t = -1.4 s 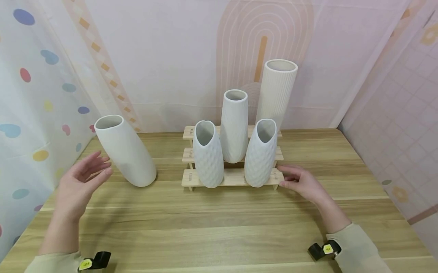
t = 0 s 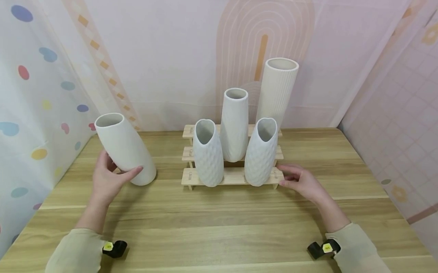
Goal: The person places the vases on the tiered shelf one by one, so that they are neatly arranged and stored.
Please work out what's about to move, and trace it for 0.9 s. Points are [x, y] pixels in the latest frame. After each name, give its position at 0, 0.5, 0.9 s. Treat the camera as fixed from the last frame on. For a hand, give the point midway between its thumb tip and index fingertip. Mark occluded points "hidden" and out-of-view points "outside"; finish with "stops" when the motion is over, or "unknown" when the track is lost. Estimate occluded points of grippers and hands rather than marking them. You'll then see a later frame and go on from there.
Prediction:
smooth white ceramic vase: [125, 149] [124, 134] [136, 104]
left hand: [123, 155] [123, 141] [135, 118]

